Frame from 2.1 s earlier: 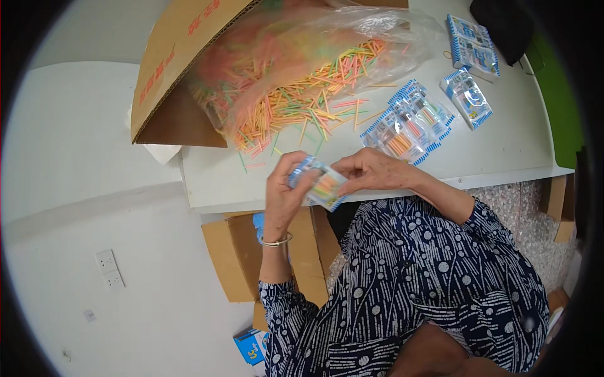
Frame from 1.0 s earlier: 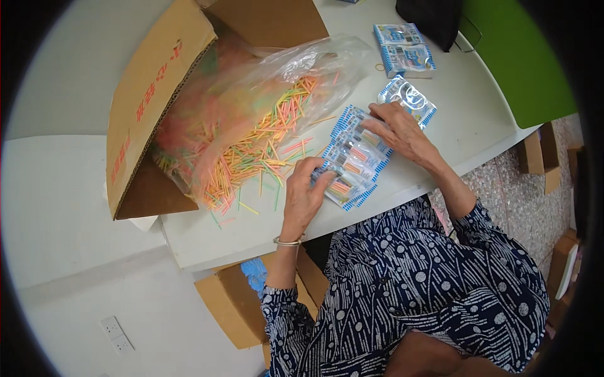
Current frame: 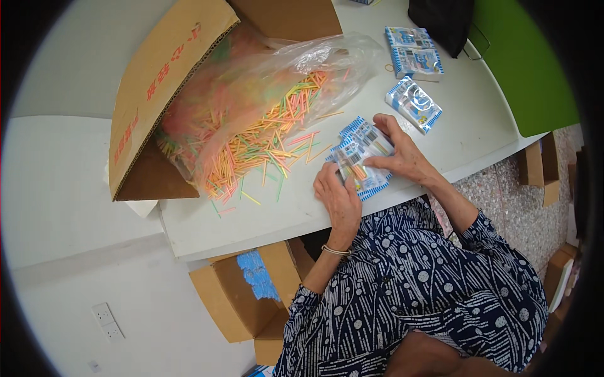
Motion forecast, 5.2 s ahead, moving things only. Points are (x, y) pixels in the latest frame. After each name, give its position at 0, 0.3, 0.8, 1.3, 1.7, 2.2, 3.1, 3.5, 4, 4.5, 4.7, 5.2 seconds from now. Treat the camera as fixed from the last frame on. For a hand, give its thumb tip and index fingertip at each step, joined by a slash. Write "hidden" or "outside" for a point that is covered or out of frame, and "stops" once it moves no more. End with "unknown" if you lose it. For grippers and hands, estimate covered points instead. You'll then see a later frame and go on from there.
stack of filled blue and white packets: (361, 157) (374, 154) (380, 150) (368, 151) (367, 158) (373, 162) (230, 289) (283, 296) (277, 287) hidden hidden hidden
left hand: (352, 179)/(337, 165) (361, 171)/(343, 154) (374, 167)/(340, 135) (366, 177)/(329, 136) (374, 185)/(333, 143) (372, 184)/(373, 130) (239, 287)/(220, 285) (292, 296)/(276, 292) (301, 283)/(288, 280) (263, 281)/(253, 279) (256, 266)/(246, 262) (347, 163)/(343, 149)
right hand: (368, 163)/(375, 118) (380, 158)/(384, 121) (388, 152)/(385, 116) (379, 181)/(361, 130) (378, 195)/(354, 139) (380, 190)/(358, 140) (385, 168)/(368, 112) (387, 148)/(371, 106) (383, 156)/(369, 114) (424, 99)/(436, 87) (420, 99)/(429, 93) (422, 96)/(425, 94)

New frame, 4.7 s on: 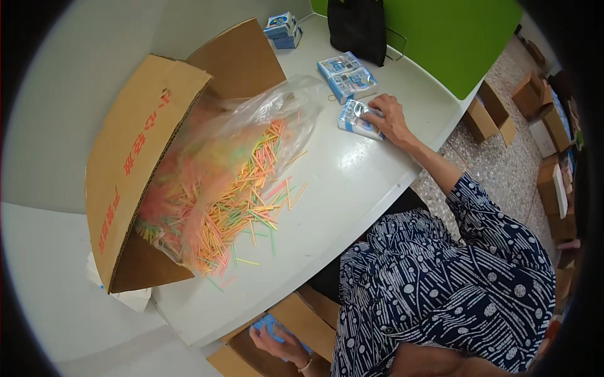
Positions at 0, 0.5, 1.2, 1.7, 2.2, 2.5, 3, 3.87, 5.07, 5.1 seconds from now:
blue and white candy packet: (361, 120) (360, 122) (355, 172) (340, 208) (333, 208) (334, 207) (330, 201) (285, 164) (313, 168) (313, 168)
left hand: (275, 328)/(264, 328) (329, 193)/(320, 181) (341, 180)/(334, 171) (315, 211)/(309, 204) (264, 223)/(268, 199) (262, 217)/(260, 197) (227, 205)/(225, 198) (278, 177)/(277, 168) (260, 217)/(254, 217) (259, 217)/(253, 217)
right hand: (365, 115)/(370, 107) (366, 112)/(368, 109) (357, 170)/(352, 154) (340, 200)/(337, 198) (337, 198)/(336, 199) (338, 198)/(336, 199) (333, 196)/(335, 199) (291, 161)/(282, 162) (317, 164)/(312, 167) (317, 163)/(311, 167)

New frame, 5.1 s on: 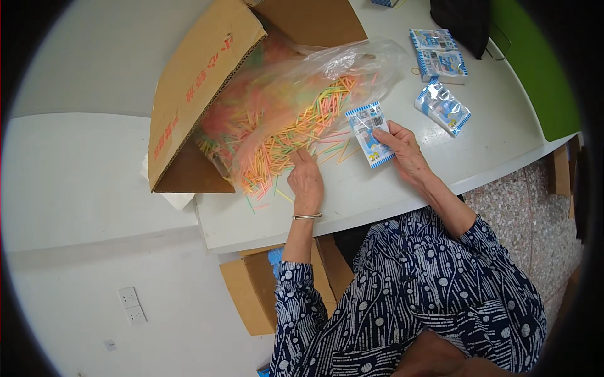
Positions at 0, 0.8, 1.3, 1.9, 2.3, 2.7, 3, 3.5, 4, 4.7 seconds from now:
blue and white candy packet: (370, 135) (353, 138) (354, 130) (354, 124) (358, 118) (360, 152) (366, 158) (378, 153) (376, 152) (370, 161)
bunch of colorful candy sticks: hidden (302, 152) (327, 143) (333, 138) (319, 142) (300, 132) (322, 135) (359, 137) (357, 136) (373, 166)
left hand: (309, 160)/(304, 158) (297, 145)/(300, 144) (324, 129)/(327, 128) (346, 132)/(341, 123) (314, 130)/(322, 123) (291, 122)/(303, 115) (318, 125)/(329, 124) (314, 149)/(316, 136) (314, 157)/(311, 148) (331, 157)/(339, 147)
right hand: (375, 132)/(370, 133) (358, 134)/(351, 131) (351, 128)/(338, 128) (355, 123)/(344, 121) (367, 116)/(358, 114) (366, 147)/(367, 155) (370, 156)/(369, 162) (384, 149)/(378, 150) (384, 148)/(378, 147) (379, 159)/(371, 154)

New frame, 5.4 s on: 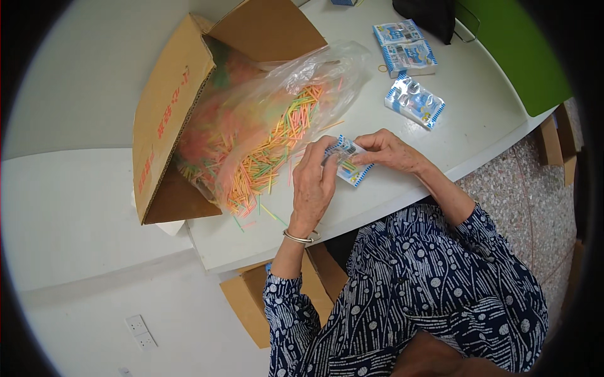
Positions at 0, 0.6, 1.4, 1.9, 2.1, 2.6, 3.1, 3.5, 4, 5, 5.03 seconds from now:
blue and white candy packet: (348, 160) (362, 161) (375, 147) stops
blue and white candy packet: (414, 102) (414, 102) (414, 102) (407, 100) (407, 100) (405, 83) (340, 175) (338, 180) (340, 184) (343, 177) (343, 177)
left hand: (333, 159)/(330, 141) (354, 154)/(345, 135) (317, 170)/(309, 145) (310, 155)/(310, 144) (310, 150)/(309, 142) (281, 166)/(278, 157) (249, 216)/(243, 207) (257, 217)/(237, 207) (243, 203)/(232, 197) (245, 200)/(235, 194) (246, 200)/(236, 194)
right hand: (354, 160)/(348, 160) (361, 166)/(364, 169) (419, 102)/(428, 86) (420, 95)/(424, 80) (421, 95)/(422, 83) (420, 84)/(420, 80) (361, 161)/(366, 160) (359, 169)/(361, 166) stops

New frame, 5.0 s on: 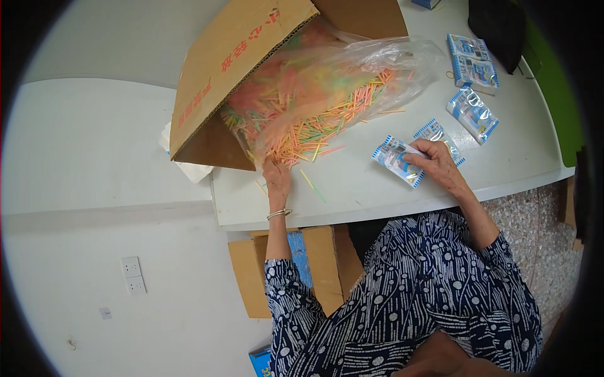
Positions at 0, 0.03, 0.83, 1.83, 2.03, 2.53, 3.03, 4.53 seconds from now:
blue and white candy packet: (399, 161) (399, 161) (398, 162) (396, 161) (388, 157) (365, 128) (370, 123) (374, 163)
left hand: (282, 163)/(272, 155) (283, 163)/(274, 156) (279, 162)/(268, 152) (280, 152)/(272, 139) (274, 145)/(267, 140) (349, 133)/(347, 125) (340, 131)/(344, 126) (341, 134)/(351, 136)
right hand: (408, 159)/(407, 159) (408, 158)/(408, 159) (406, 160)/(406, 159) (404, 159)/(404, 157) (397, 156)/(396, 156) (373, 128)/(367, 127) (380, 126)/(377, 125) (386, 162)/(379, 161)

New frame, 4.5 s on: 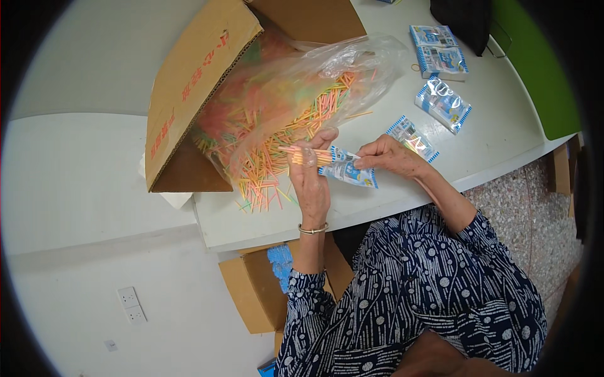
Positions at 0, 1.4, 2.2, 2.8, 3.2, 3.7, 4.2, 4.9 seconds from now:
blue and white candy packet: (349, 168) (368, 180) (387, 152) stops
blue and white candy packet: (444, 105) (444, 105) (444, 105) (442, 103) (444, 102) (429, 95) (358, 173) (344, 174)
bunch of orange and pink candy sticks: hidden hidden hidden hidden (260, 194) (249, 187) (247, 182) (270, 150)
left hand: (308, 147)/(319, 147) (368, 172)/(359, 156) (266, 197)/(241, 195) (283, 193)/(247, 188) (278, 196)/(244, 194) (257, 194)/(250, 193) (250, 191)/(246, 190) (275, 145)/(285, 142)
right hand: (359, 167)/(352, 167) (372, 185)/(377, 183) (452, 100)/(460, 80) (450, 97)/(456, 85) (460, 89)/(464, 83) (442, 100)/(442, 101) (364, 167)/(367, 169) (347, 166)/(352, 175)

